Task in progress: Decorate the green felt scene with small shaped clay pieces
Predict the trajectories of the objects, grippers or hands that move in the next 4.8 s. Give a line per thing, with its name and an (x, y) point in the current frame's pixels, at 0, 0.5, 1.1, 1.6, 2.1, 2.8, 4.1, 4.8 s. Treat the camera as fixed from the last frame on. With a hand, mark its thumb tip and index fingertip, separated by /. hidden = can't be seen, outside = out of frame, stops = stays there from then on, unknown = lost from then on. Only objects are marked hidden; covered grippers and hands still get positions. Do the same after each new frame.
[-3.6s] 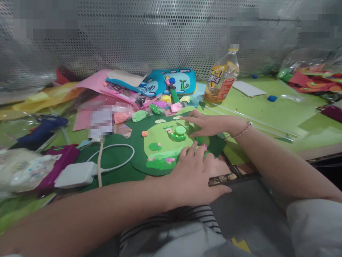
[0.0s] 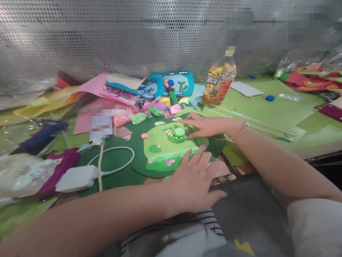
small pink clay ball: hidden hidden (187, 121) (186, 116) (182, 122) (183, 126) stops
left hand: (229, 194)/(219, 161) (229, 195)/(219, 162) (229, 196)/(218, 163) (216, 159)/(213, 150) unknown
right hand: (188, 138)/(177, 121) (189, 117)/(180, 114) (191, 120)/(186, 122) (187, 118)/(185, 118) (185, 127)/(179, 122) (186, 130)/(178, 128) stops

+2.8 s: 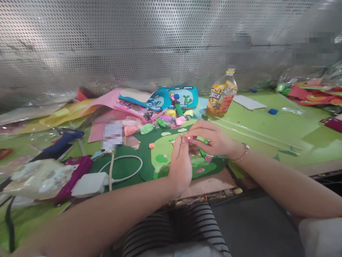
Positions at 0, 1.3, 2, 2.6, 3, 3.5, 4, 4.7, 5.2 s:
small pink clay ball: (190, 138) (188, 138) (188, 138) (188, 138) (187, 137) (187, 137) (191, 125) (193, 132) (193, 132)
left hand: (184, 137)/(192, 143) (184, 138)/(190, 143) (186, 138)/(191, 143) (185, 138)/(191, 143) (182, 137)/(189, 143) (183, 136)/(189, 143) (185, 137)/(189, 145) (187, 139)/(193, 149) (221, 172)/(216, 190)
right hand: (192, 141)/(186, 139) (191, 141)/(185, 138) (192, 142)/(186, 138) (192, 142)/(186, 138) (191, 141)/(185, 137) (189, 141)/(184, 137) (193, 129)/(189, 125) (193, 133)/(191, 131) (192, 126)/(188, 125)

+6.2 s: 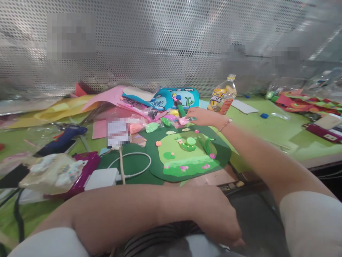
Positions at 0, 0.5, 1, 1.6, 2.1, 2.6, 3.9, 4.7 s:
clear bag of dark brown clay: (152, 114) (152, 114) (152, 112) (191, 118) (198, 110) (215, 135) (214, 154) (212, 151)
bag of bright pink clay: (170, 118) (170, 118) (176, 121) (186, 127) (192, 113) (191, 117) stops
left hand: (240, 248)/(223, 238) (222, 236)/(225, 242) (237, 231)/(234, 237) (253, 196)/(235, 190) (245, 194)/(237, 188) (233, 158)/(214, 144) (223, 152)/(218, 156) (219, 148)/(217, 151)
right hand: (191, 121)/(186, 120) (184, 120)/(178, 116) (152, 113)/(155, 111) (191, 123)/(188, 122) (200, 110)/(201, 109) (216, 134)/(212, 133) (220, 150)/(211, 150) (215, 146)/(211, 147)

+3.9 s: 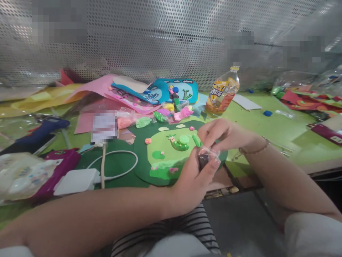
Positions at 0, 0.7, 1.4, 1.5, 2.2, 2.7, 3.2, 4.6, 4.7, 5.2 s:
clear bag of dark brown clay: (206, 158) (203, 155) (206, 156) (204, 155) (205, 155) (229, 184) (225, 176) stops
left hand: (216, 157)/(210, 160) (212, 152)/(210, 155) (215, 156)/(209, 162) (214, 153)/(210, 158) (214, 154)/(210, 161) (246, 192)/(225, 189) (240, 181)/(226, 185) (238, 180)/(223, 186) (238, 180)/(223, 186) (239, 180)/(227, 187)
right hand: (212, 156)/(203, 155) (207, 150)/(203, 149) (207, 157)/(206, 161) (206, 153)/(203, 154) (206, 155)/(205, 159) (193, 121)/(192, 122) (188, 129)/(189, 130) (189, 132)/(191, 133) (189, 134)/(194, 132) (189, 123)/(190, 132)

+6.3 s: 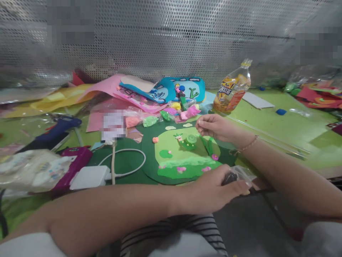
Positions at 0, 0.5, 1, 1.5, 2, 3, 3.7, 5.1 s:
right hand: (197, 123)/(197, 127) (197, 125)/(195, 124) (198, 131)/(202, 128) (197, 128)/(196, 124) (199, 122)/(198, 127) (197, 130)/(197, 132) (198, 128)/(197, 130) (200, 132)/(198, 128)

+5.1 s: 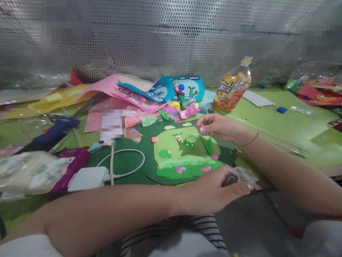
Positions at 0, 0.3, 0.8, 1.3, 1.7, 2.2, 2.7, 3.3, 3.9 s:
right hand: (199, 132)/(198, 127) (199, 129)/(196, 126) (201, 130)/(203, 126) (200, 126)/(199, 126) (199, 124)/(197, 125) (203, 126)/(204, 125) (202, 126)/(203, 126) stops

